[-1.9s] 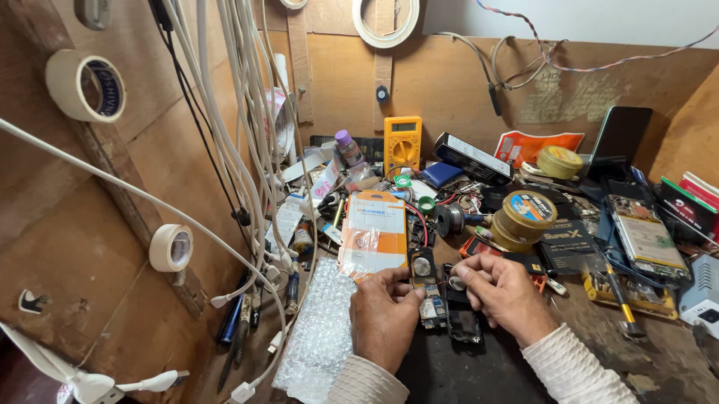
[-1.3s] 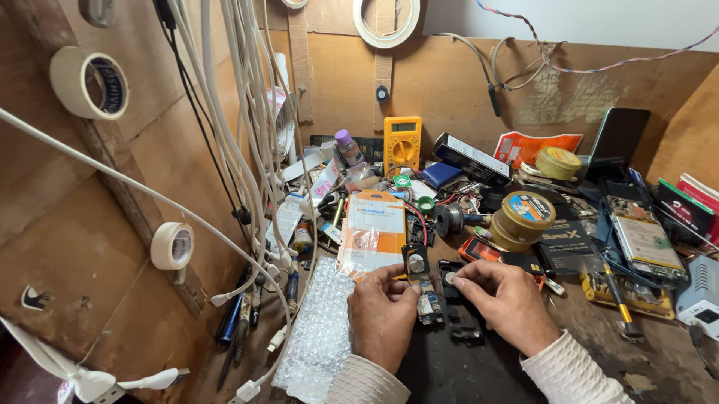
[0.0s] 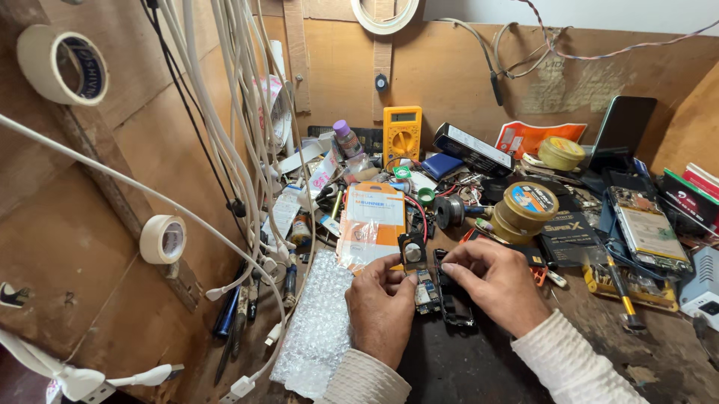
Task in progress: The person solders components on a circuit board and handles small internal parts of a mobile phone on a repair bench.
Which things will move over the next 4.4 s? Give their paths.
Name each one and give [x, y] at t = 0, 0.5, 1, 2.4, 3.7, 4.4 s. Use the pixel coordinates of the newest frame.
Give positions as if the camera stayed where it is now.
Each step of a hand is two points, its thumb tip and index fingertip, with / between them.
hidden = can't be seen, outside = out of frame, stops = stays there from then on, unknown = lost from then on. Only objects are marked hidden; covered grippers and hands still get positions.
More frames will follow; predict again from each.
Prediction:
right hand: [449, 269]/[452, 261] [445, 272]/[450, 266] [447, 274]/[435, 261] [437, 273]/[440, 268] stops

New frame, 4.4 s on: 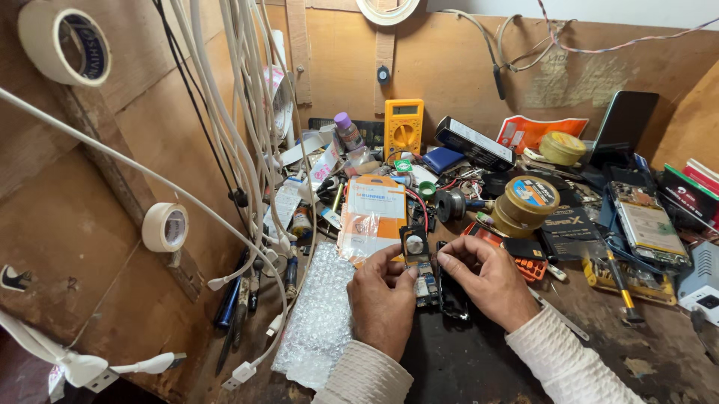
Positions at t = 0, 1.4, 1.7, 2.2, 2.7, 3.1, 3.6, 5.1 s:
phone circuit board: [420, 267] [432, 281] [435, 283] stops
black phone housing with speaker: [452, 283] [473, 280] stops
left hand: [415, 271]/[401, 248] [414, 267]/[416, 260] [408, 270]/[408, 259] [410, 275]/[403, 242] [407, 277]/[399, 242] [410, 279]/[402, 241] stops
right hand: [442, 258]/[443, 257] [470, 302]/[487, 282] [471, 302]/[484, 288] [474, 301]/[482, 294] [476, 300]/[483, 293] [458, 305]/[482, 285] [475, 299]/[482, 290] [483, 300]/[487, 292]

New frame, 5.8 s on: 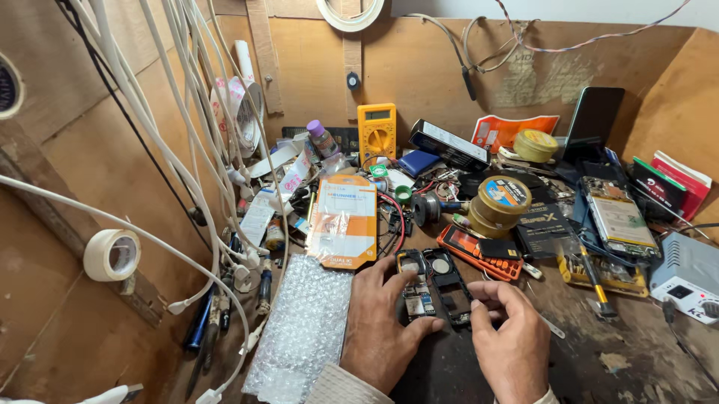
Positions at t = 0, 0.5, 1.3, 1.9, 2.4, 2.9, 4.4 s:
phone circuit board: [417, 286] [415, 286] [420, 290] [430, 303] [432, 300] stops
left hand: [438, 329]/[412, 269] [434, 324]/[408, 275] [417, 289]/[392, 240] [418, 234]/[410, 227] [409, 233]/[402, 233] [394, 252]/[411, 233] [413, 255]/[426, 241]
right hand: [479, 304]/[475, 288] [460, 294]/[474, 283] [464, 299]/[478, 279] [406, 322]/[446, 296] [422, 312]/[452, 303] [426, 310]/[455, 296] [427, 314]/[453, 304]

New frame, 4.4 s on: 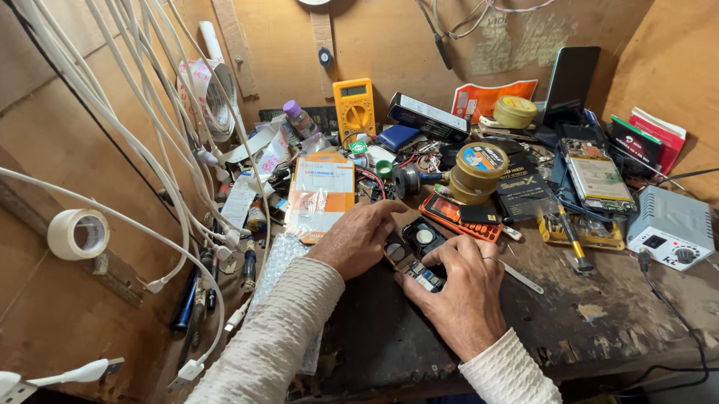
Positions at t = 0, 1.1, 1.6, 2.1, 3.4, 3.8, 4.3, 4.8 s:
left hand: [388, 225]/[401, 211] [405, 219]/[408, 212] [394, 250]/[399, 226] [394, 226]/[402, 210] [407, 240]/[394, 237] [412, 241]/[401, 236] [405, 240]/[410, 228] [385, 224]/[396, 219]
right hand: [403, 280]/[428, 269] [407, 276]/[430, 266] [406, 274]/[432, 261] [409, 274]/[432, 256] [433, 269]/[428, 253] [433, 269]/[429, 255] [432, 265]/[429, 244] [412, 270]/[415, 259]

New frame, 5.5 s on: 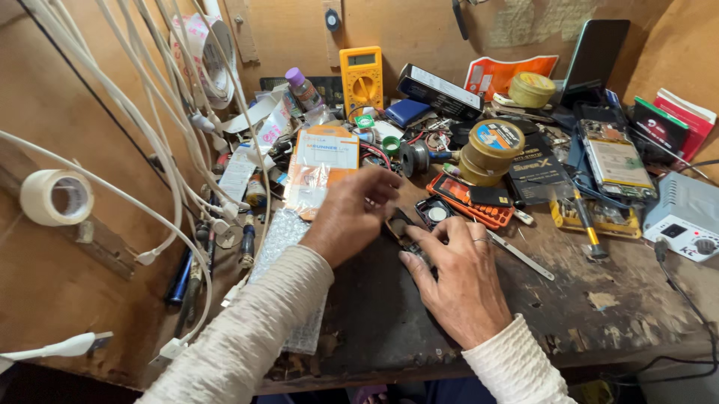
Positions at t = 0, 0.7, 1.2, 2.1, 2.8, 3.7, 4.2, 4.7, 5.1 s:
black phone housing with speaker: [442, 219] [441, 218] [443, 216] [446, 219] [452, 229] [451, 228] [453, 228] [444, 220] [444, 220]
left hand: [392, 203]/[397, 185] [384, 233]/[414, 193] [387, 229]/[422, 182] [388, 233]/[419, 190] [389, 232]/[414, 185] [445, 252]/[381, 188] [445, 250]/[385, 186] [603, 245]/[581, 166] outside
right hand: [405, 259]/[411, 230] [413, 260]/[431, 214] [416, 257]/[430, 215] [423, 256]/[441, 222] [449, 263]/[456, 241] [458, 252]/[475, 223] [469, 244]/[486, 219] [623, 219]/[648, 194] outside

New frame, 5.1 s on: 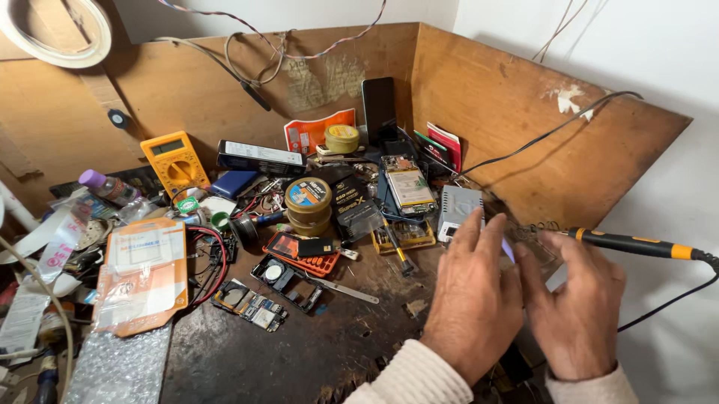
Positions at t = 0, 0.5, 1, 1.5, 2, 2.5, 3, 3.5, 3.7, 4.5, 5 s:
purple soldering iron: [508, 249] [511, 251] [532, 248] [424, 258] [363, 238] [333, 250] [335, 281] [336, 284] [334, 290] [327, 296] [324, 299]
left hand: [507, 269]/[494, 216] [475, 281]/[470, 257] [462, 288]/[465, 281] [435, 263]/[441, 279] [368, 244]/[385, 246] [321, 286]/[316, 275] [271, 319]/[207, 282] [275, 323]/[211, 280] [272, 324]/[215, 280] [273, 322]/[223, 286] [273, 322]/[222, 286]
right hand: [522, 254]/[542, 239] [528, 268]/[537, 261] [555, 277]/[562, 273] [508, 258]/[504, 258] [433, 329]/[439, 312] [366, 252]/[346, 242] [335, 272]/[323, 261] [308, 281]/[305, 272] [304, 291]/[301, 274] [296, 299]/[294, 282] [294, 302]/[291, 284]

